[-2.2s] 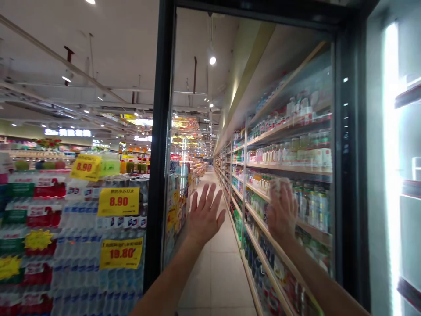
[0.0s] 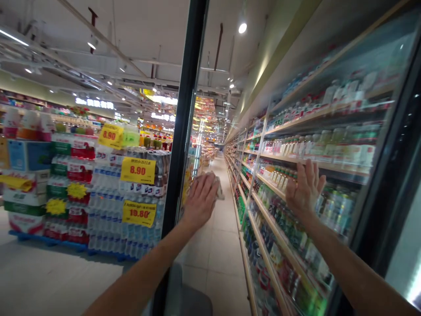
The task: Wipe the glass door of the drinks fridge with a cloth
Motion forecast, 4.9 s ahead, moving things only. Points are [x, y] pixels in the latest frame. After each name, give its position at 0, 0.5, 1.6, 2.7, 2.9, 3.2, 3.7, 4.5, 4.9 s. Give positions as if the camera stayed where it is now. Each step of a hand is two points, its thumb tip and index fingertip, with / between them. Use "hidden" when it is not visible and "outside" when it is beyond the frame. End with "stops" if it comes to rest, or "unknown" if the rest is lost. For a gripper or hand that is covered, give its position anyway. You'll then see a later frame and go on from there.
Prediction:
small pale cloth: [210, 186] [230, 197] [256, 173] [240, 138] [253, 163] [244, 170] [228, 153] [222, 156] [243, 164]
left hand: [217, 206]/[222, 191] [232, 211]/[240, 193] [259, 191]/[266, 173] [250, 157]/[250, 137] [251, 174]/[261, 159] [242, 176]/[250, 158] [232, 171]/[240, 153] [230, 174]/[230, 154] [244, 179]/[253, 162]

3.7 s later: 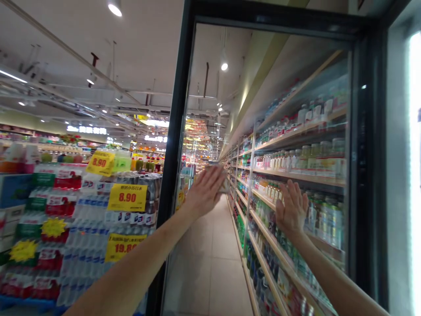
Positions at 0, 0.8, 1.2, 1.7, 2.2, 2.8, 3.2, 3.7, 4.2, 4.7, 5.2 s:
small pale cloth: [216, 176] [212, 178] [232, 185] [257, 185] [209, 166] [214, 212] [215, 193] [236, 192] [254, 223] [245, 183] [223, 210]
left hand: [222, 193]/[228, 175] [220, 196]/[219, 176] [235, 200]/[240, 182] [257, 195]/[266, 180] [220, 183]/[218, 165] [217, 221]/[223, 202] [220, 208]/[223, 189] [240, 211]/[243, 190] [252, 231]/[263, 216] [253, 205]/[256, 184] [223, 220]/[228, 200]

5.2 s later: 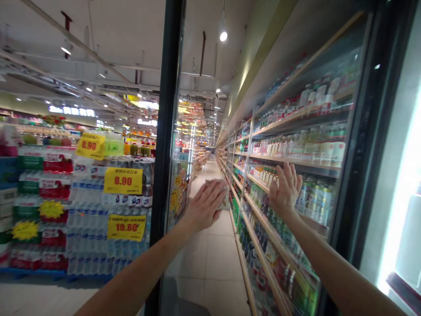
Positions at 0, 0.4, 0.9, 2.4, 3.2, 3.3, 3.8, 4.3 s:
small pale cloth: [218, 192] [208, 209] [197, 183] [251, 178] [290, 173] [295, 173] [292, 170] [273, 180]
left hand: [217, 202]/[223, 182] [211, 215]/[217, 196] [204, 202]/[203, 183] [250, 196]/[250, 171] [227, 190]/[226, 170] [226, 189]/[226, 170] stops
right hand: [272, 181]/[276, 167] [271, 181]/[276, 167] [271, 181]/[276, 167] [279, 184]/[282, 168] [273, 178]/[278, 164] [278, 175]/[286, 160] [274, 179]/[280, 163] [266, 193]/[269, 175]

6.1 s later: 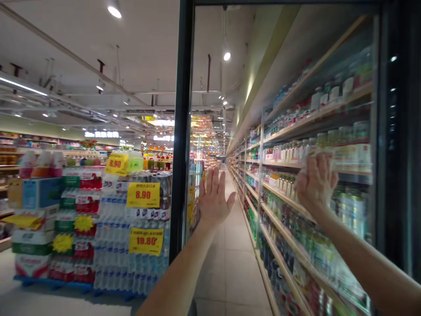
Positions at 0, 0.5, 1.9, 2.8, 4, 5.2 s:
small pale cloth: [318, 163] [337, 151] [253, 188] [318, 161] [263, 189] [349, 188]
right hand: [299, 175]/[307, 158] [316, 162]/[331, 145] [260, 198]/[245, 187] [299, 177]/[309, 159] [266, 201]/[258, 186] [326, 197]/[339, 180]

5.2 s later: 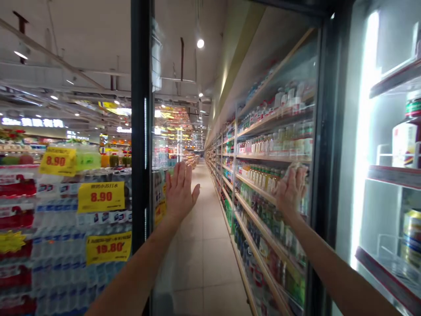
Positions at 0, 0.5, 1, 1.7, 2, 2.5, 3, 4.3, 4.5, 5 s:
small pale cloth: [296, 176] [288, 172] [291, 182] [267, 199] [296, 213] [247, 212] [211, 248] [182, 168] [183, 173] [207, 115]
left hand: [198, 185]/[191, 166] [197, 198]/[195, 181] [197, 200]/[194, 183] [197, 201]/[194, 183] [197, 201]/[195, 183] [199, 228]/[199, 211] [181, 240]/[182, 221] [163, 222]/[155, 202] [166, 201]/[154, 182] [176, 174]/[165, 155]
right hand: [280, 184]/[289, 170] [272, 181]/[281, 167] [280, 189]/[289, 176] [249, 214]/[251, 199] [278, 219]/[287, 205] [241, 231]/[238, 215] [220, 256]/[204, 253] [190, 189]/[176, 180] [192, 185]/[177, 175] [204, 136]/[196, 118]

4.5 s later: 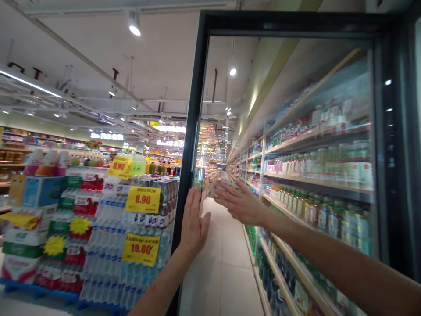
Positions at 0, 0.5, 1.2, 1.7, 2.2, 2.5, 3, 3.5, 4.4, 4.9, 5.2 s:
small pale cloth: [220, 187] [246, 136] [283, 151] [328, 153] [308, 165] [354, 173] [339, 188] [354, 207] [291, 221] [285, 235] [278, 231]
left hand: [206, 213]/[199, 193] [216, 188]/[210, 170] [229, 171]/[224, 154] [229, 171]/[224, 154] [236, 175]/[234, 158] [247, 183]/[244, 164] [262, 211]/[262, 191] [261, 210]/[260, 189] [260, 208]/[258, 187] [233, 228]/[234, 212] [234, 227]/[233, 210]
right hand: [227, 200]/[215, 189] [242, 154]/[236, 139] [284, 163]/[280, 148] [307, 166]/[314, 150] [297, 175]/[301, 158] [331, 178]/[340, 163] [321, 193]/[329, 175] [328, 219]/[337, 200] [286, 235]/[287, 214] [290, 254]/[288, 232] [273, 248]/[272, 227]

